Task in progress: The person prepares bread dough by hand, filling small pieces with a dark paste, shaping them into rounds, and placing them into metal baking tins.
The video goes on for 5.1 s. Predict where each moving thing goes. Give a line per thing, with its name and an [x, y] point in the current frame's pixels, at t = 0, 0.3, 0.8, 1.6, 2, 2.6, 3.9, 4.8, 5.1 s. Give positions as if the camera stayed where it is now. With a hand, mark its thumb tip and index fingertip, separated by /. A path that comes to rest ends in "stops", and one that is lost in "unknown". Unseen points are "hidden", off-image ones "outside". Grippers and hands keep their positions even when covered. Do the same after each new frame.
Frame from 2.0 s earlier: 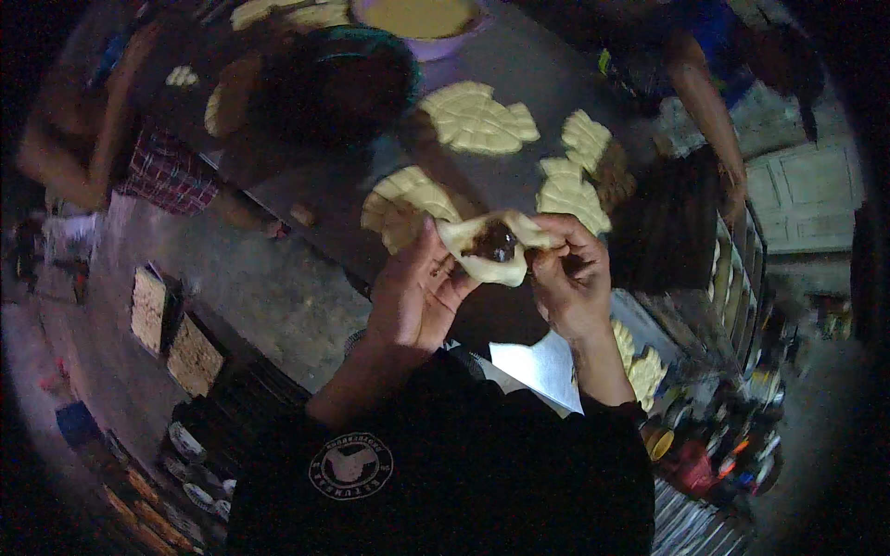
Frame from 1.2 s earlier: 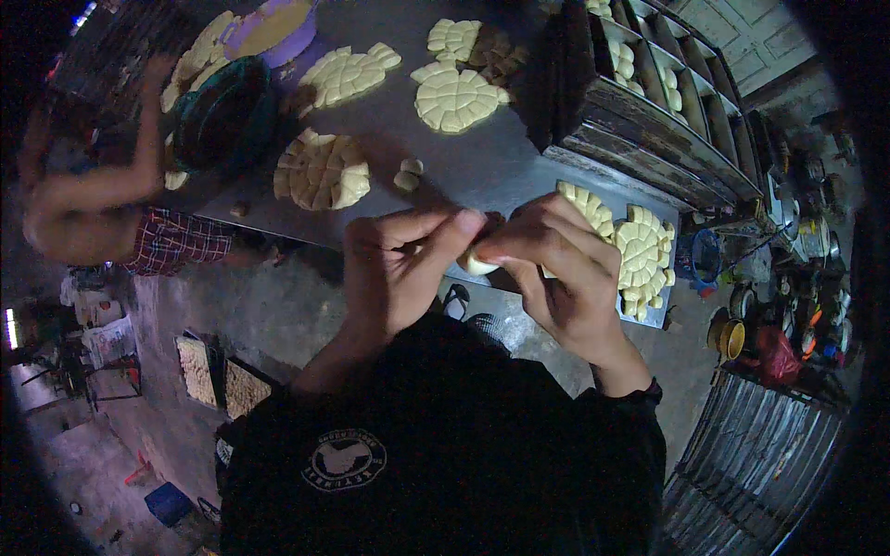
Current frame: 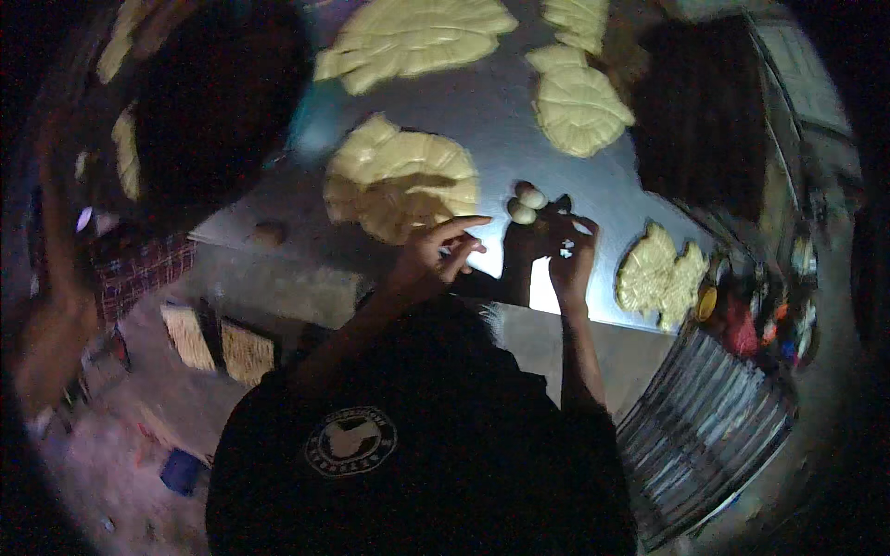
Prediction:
dough piece with dark filling: hidden [380, 220] [323, 311] [391, 354] hidden hidden [666, 368] [677, 368] [652, 390]
left hand: [477, 245]/[486, 222] [376, 262]/[372, 243] [324, 332]/[309, 317] [409, 351]/[355, 333] [291, 337]/[275, 325] [229, 308]/[224, 293] [653, 383]/[653, 370] [628, 440]/[659, 456] [604, 382]/[628, 386]
right hand: [558, 233]/[560, 221] [381, 208]/[371, 196] [326, 313]/[318, 295] [392, 358]/[360, 331] [333, 226]/[308, 209] [348, 275]/[329, 264] [695, 349]/[700, 331] [732, 300]/[760, 294] [726, 300]/[738, 269]

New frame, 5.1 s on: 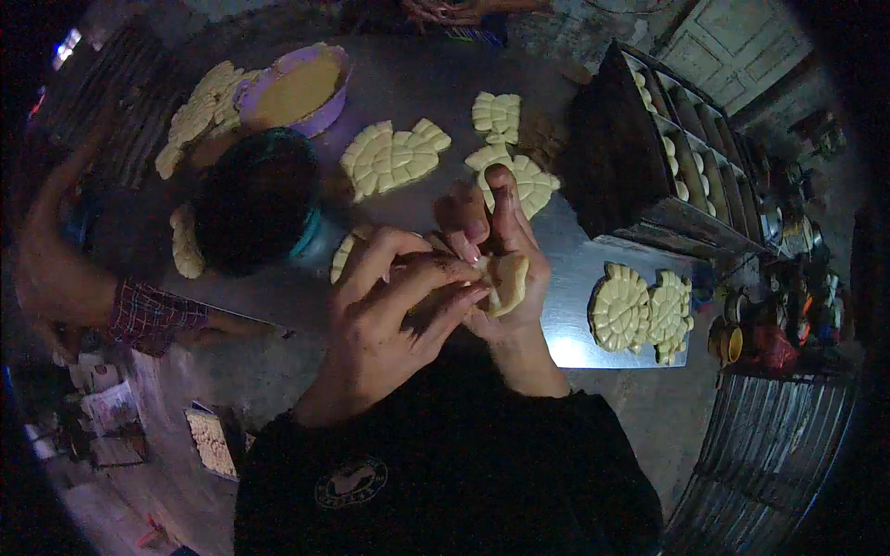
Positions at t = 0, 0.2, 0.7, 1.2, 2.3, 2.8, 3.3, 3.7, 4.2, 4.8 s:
dough piece with dark filling: [505, 282] [452, 275] [444, 288] [543, 358] [627, 379] [489, 392] [423, 367] [448, 357] [526, 411] [539, 403]
left hand: [470, 292]/[466, 270] [435, 282]/[422, 260] [368, 353]/[352, 336] [518, 377]/[516, 360] [608, 369]/[617, 364] [458, 410]/[457, 405] [307, 495]/[303, 482] [381, 478]/[371, 483] [499, 435]/[477, 436] [482, 427]/[477, 419]
right hand: [519, 197]/[491, 169] [470, 193]/[436, 175] [433, 202]/[413, 192] [537, 272]/[501, 274] [662, 313]/[637, 310] [459, 311]/[437, 334] [384, 317]/[371, 336] [433, 317]/[420, 335] [543, 353]/[502, 371] [566, 347]/[487, 339]

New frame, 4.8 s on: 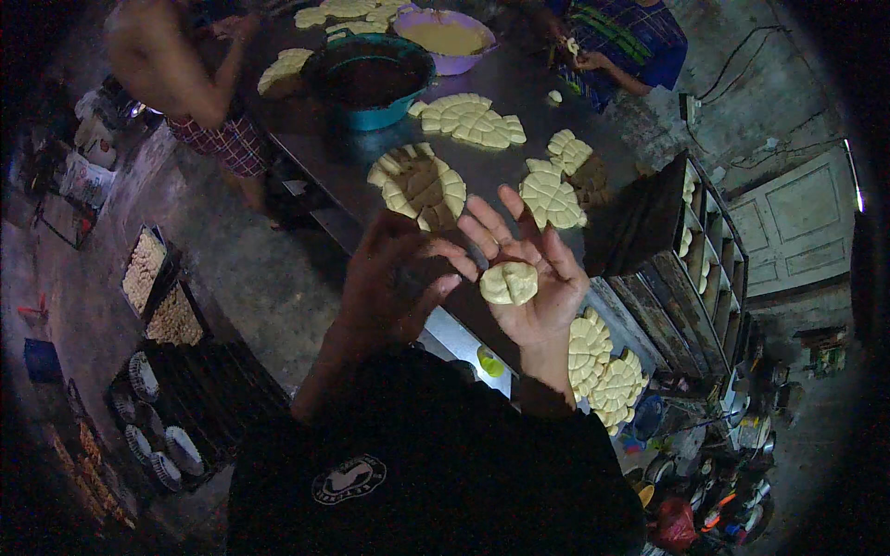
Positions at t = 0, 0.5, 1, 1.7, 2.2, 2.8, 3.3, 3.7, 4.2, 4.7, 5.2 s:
dough piece with dark filling: [509, 282] [495, 241] [472, 239] [517, 249] [467, 154] [328, 119] [349, 102] [363, 92] [441, 122] [512, 239] [537, 226]
left hand: [448, 273]/[454, 250] [440, 239]/[443, 229] [290, 232]/[297, 237] [488, 264]/[487, 235] [431, 150]/[435, 132] [353, 133]/[340, 104] [340, 156]/[318, 133] [338, 127]/[350, 124] [405, 117]/[434, 119] [505, 213]/[518, 209] [536, 248]/[558, 218]
right hand: [560, 228]/[503, 189] [544, 183]/[484, 161] [499, 188]/[462, 184] [525, 257]/[534, 226] [465, 180]/[472, 158] [348, 103]/[358, 97] [377, 122]/[366, 118] [374, 85]/[368, 79] [452, 147]/[465, 109] [514, 270]/[521, 241] [547, 242]/[567, 220]

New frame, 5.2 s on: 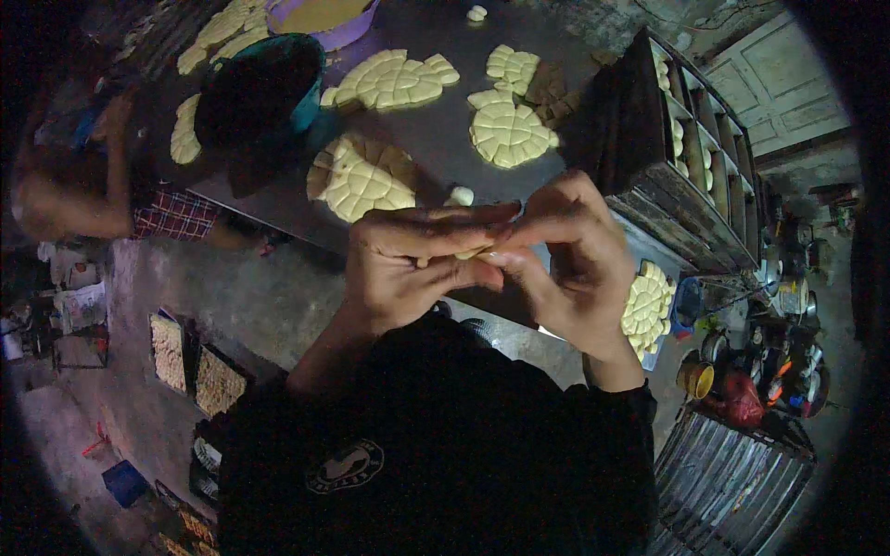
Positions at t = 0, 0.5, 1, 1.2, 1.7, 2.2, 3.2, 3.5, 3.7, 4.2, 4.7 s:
dough piece with dark filling: [471, 252] [470, 131] [476, 229] [476, 227] stops
dough piece with yellow filling: hidden hidden hidden hidden hidden [594, 219] [321, 21] [343, 33] [325, 27] [393, 61] [564, 246]
left hand: [483, 269]/[497, 227] [456, 126]/[476, 131] [466, 218]/[485, 181] [446, 229]/[477, 193] [455, 210]/[474, 182] [485, 201]/[493, 179] [319, 75]/[303, 67] [314, 84]/[316, 78] [291, 69]/[304, 66] [363, 81]/[391, 67] [527, 233]/[548, 236]
right hand: [494, 258]/[510, 228] [455, 155]/[477, 84] [489, 227]/[494, 213] [487, 211]/[498, 200] [526, 238]/[537, 224] [588, 226]/[594, 217] [327, 24]/[326, 14] [333, 32]/[348, 34] [330, 9]/[331, 13] [413, 103]/[414, 45] [565, 297]/[576, 264]

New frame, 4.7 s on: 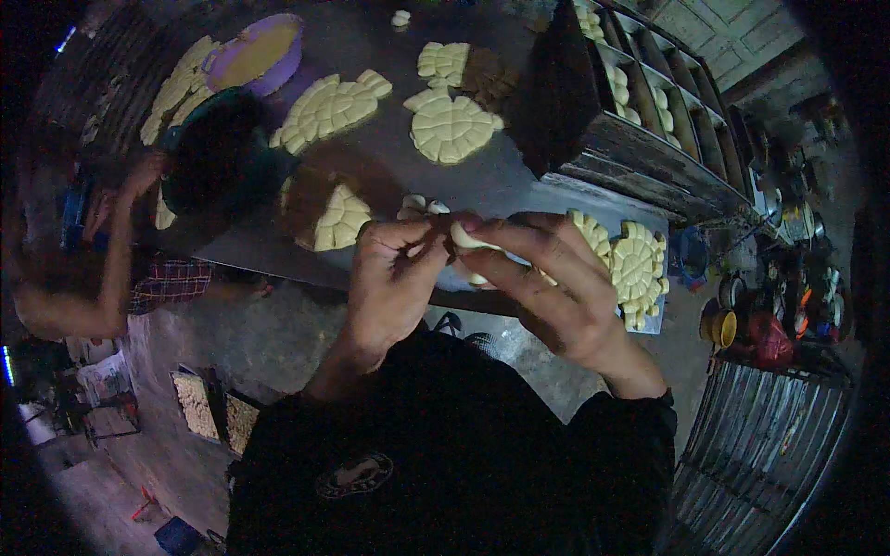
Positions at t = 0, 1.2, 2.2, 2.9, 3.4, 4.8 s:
dough piece with yellow filling: [469, 236] [462, 224] [451, 229] [451, 229] [451, 229] hidden
dough piece with yellow filling: hidden hidden [567, 189] [259, 178] [271, 66] [421, 241]
left hand: [440, 231]/[463, 228] [424, 228]/[436, 185] [408, 212]/[410, 189] [277, 195]/[258, 146] [235, 152]/[210, 132] [419, 260]/[410, 206]
right hand: [488, 288]/[478, 253] [460, 244]/[473, 225] [577, 191]/[570, 178] [269, 171]/[278, 121] [271, 68]/[269, 64] [439, 276]/[436, 240]

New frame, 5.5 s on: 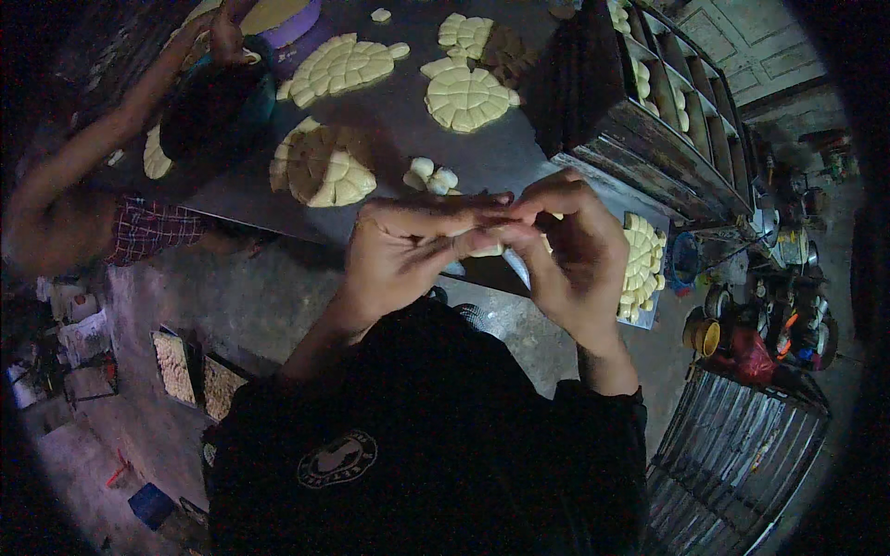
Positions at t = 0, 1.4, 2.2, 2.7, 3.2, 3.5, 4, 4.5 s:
cluster of round dough balls: [428, 175] [431, 192] [743, 161] [715, 155] [708, 156] [717, 152] [717, 152] hidden
left hand: [479, 240]/[498, 202] [410, 219]/[414, 195] [543, 103]/[536, 73] [712, 180]/[715, 164] [721, 197]/[716, 176] [729, 200]/[715, 180] [647, 224]/[663, 221] [408, 191]/[414, 185]
right hand: [498, 237]/[511, 197] [433, 210]/[419, 184] [750, 156]/[716, 134] [715, 141]/[710, 127] [701, 135]/[693, 124] [703, 155]/[696, 148] [757, 177]/[755, 161] [412, 124]/[400, 121]

